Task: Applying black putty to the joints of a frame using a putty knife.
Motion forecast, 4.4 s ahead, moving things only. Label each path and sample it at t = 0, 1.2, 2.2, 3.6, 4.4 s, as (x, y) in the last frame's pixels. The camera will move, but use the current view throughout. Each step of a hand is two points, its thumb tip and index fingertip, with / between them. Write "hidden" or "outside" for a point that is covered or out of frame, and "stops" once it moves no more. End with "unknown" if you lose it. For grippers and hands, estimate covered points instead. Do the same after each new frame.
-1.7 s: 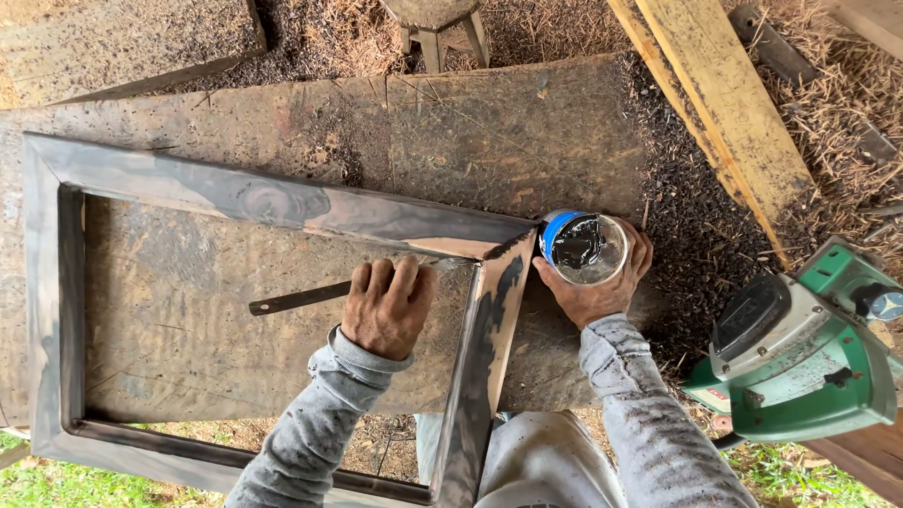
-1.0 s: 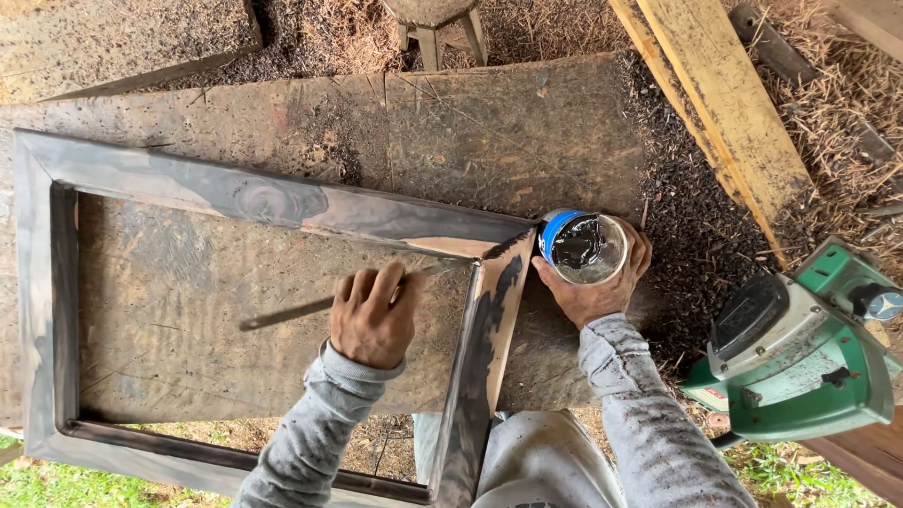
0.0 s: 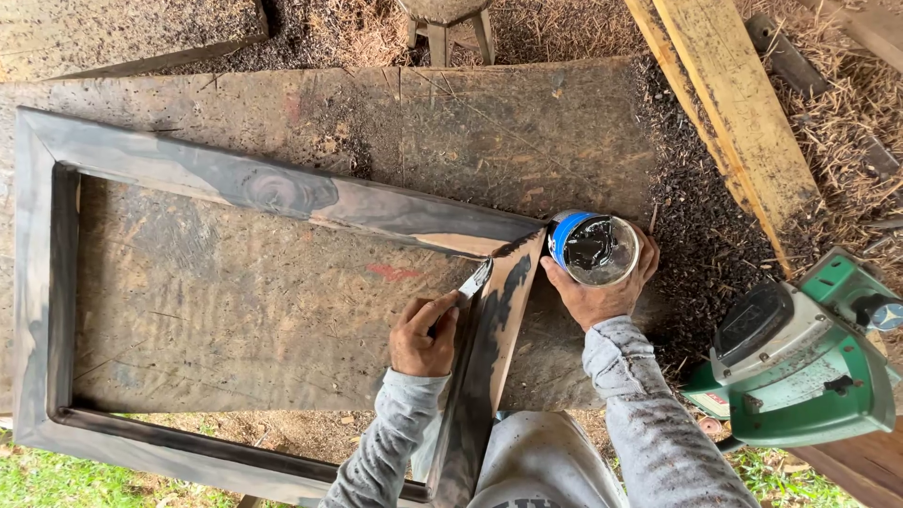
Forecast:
long flat metal putty blade: (443, 315) (438, 311) (431, 312) (414, 331) (417, 327)

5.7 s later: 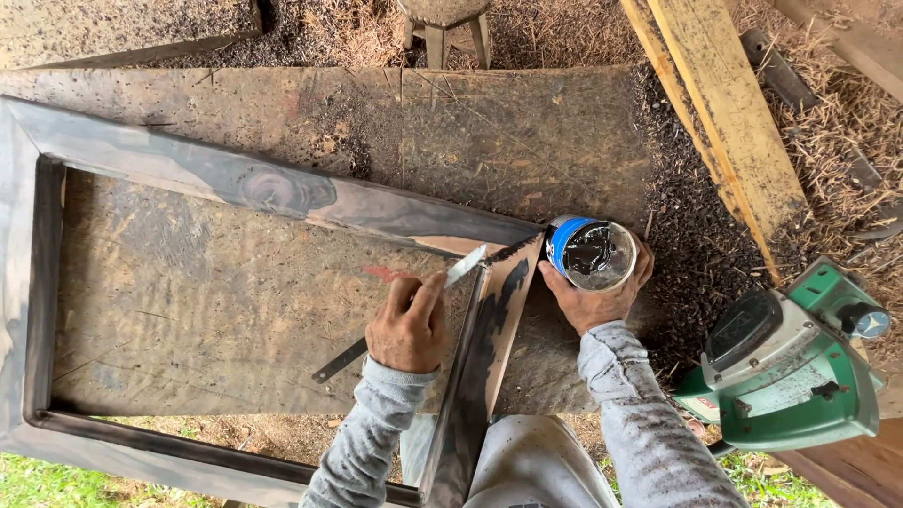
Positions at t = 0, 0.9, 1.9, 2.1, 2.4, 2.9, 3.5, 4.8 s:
long flat metal putty blade: (401, 313) (393, 344) (390, 334) (388, 324) (385, 315) (383, 291) (383, 270) (387, 327)
left hand: (438, 294)/(440, 276) (432, 313)/(433, 294) (448, 297)/(439, 298) (449, 295)/(440, 292) (448, 292)/(441, 283) (452, 279)/(443, 267) (452, 272)/(445, 254) (438, 299)/(438, 281)

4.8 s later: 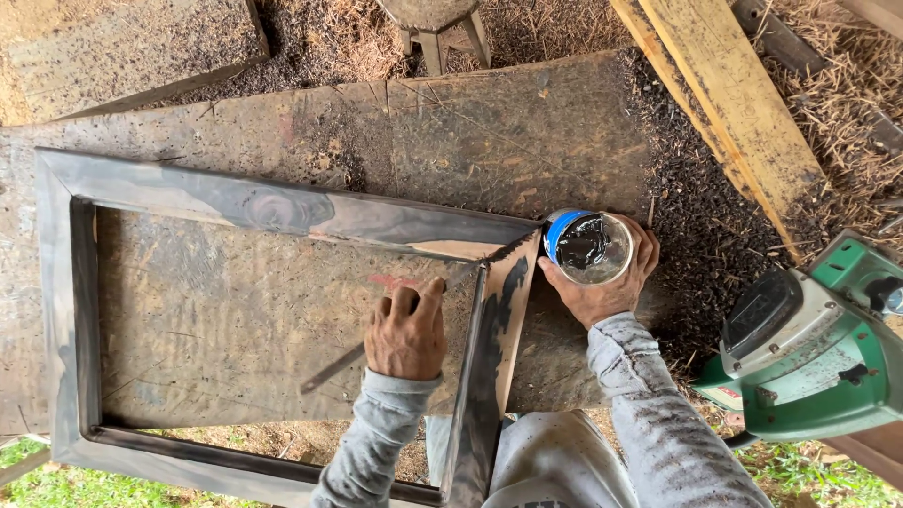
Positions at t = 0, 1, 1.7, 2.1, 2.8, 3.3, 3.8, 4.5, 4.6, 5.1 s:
long flat metal putty blade: (388, 330) (410, 336) (403, 339) (401, 339) (406, 330) (412, 331) (420, 324) (395, 342) (392, 345) (400, 363)
left hand: (436, 300)/(435, 282) (442, 316)/(441, 290) (435, 320)/(435, 291) (437, 316)/(440, 287) (435, 314)/(444, 284) (435, 320)/(438, 292) (434, 322)/(441, 296) (428, 329)/(438, 293) (424, 333)/(435, 295) (445, 330)/(456, 298)

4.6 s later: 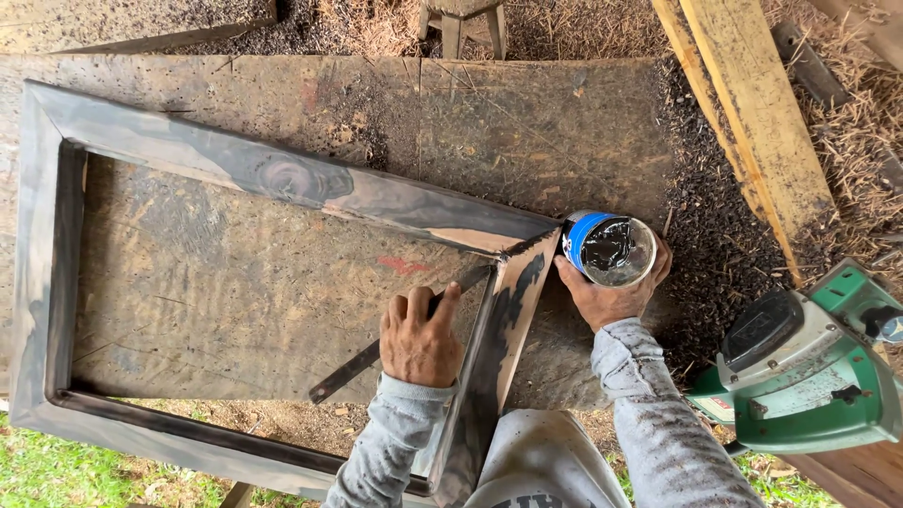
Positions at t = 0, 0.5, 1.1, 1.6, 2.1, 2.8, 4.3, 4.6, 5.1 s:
long flat metal putty blade: (404, 329) (421, 348) (463, 348) (472, 344) (442, 333) (437, 335) (428, 345) (432, 346) (418, 352)
left hand: (437, 320)/(452, 283) (468, 318)/(484, 286) (533, 312)/(530, 278) (522, 314)/(526, 295) (447, 338)/(460, 300) (452, 333)/(460, 292) (447, 335)/(454, 289) (454, 335)/(460, 291) (444, 339)/(450, 292)

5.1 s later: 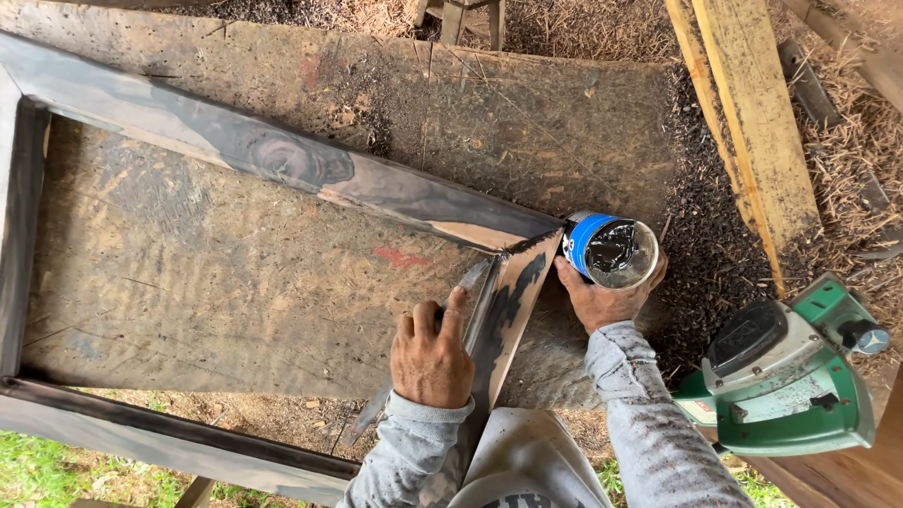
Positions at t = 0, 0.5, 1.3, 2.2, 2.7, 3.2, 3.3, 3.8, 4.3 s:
long flat metal putty blade: (420, 349) (429, 353) (432, 354) (437, 351) (440, 352) (442, 350) (442, 350) (415, 344) (354, 317)
left hand: (446, 336)/(456, 288) (462, 326)/(466, 283) (464, 326)/(459, 285) (464, 332)/(465, 287) (470, 330)/(466, 287) (467, 330)/(465, 287) (467, 326)/(465, 289) (438, 329)/(443, 290) (407, 306)/(416, 276)
right hand: (559, 263)/(633, 229) (558, 262)/(632, 228) (559, 262)/(632, 228) (559, 263)/(633, 229) (558, 262)/(634, 229) (559, 262)/(632, 229) (559, 262)/(632, 228) (564, 265)/(622, 234) (570, 264)/(611, 242)

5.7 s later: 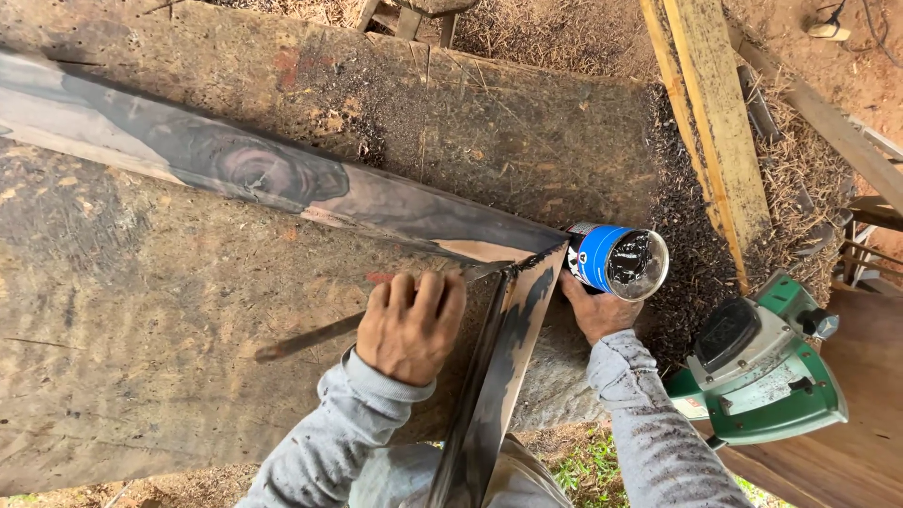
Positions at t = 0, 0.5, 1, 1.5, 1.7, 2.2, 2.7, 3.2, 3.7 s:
long flat metal putty blade: (374, 316) (399, 343) (315, 495) outside outside outside outside outside outside
blue-labelled can with black putty on top: (617, 261) (614, 259) (627, 236) (589, 266) (584, 286) (617, 282) (587, 328) (571, 347) (578, 335)
left hand: (444, 298)/(446, 273) (445, 325)/(452, 296) (334, 474)/(333, 461) outside outside outside outside outside outside
right hand: (561, 276)/(595, 253) (559, 275)/(595, 250) (574, 264)/(630, 236) (573, 274)/(583, 255) (568, 291)/(563, 272) (575, 302)/(623, 273) (541, 353)/(591, 305) (528, 378)/(568, 322) (536, 367)/(582, 315)

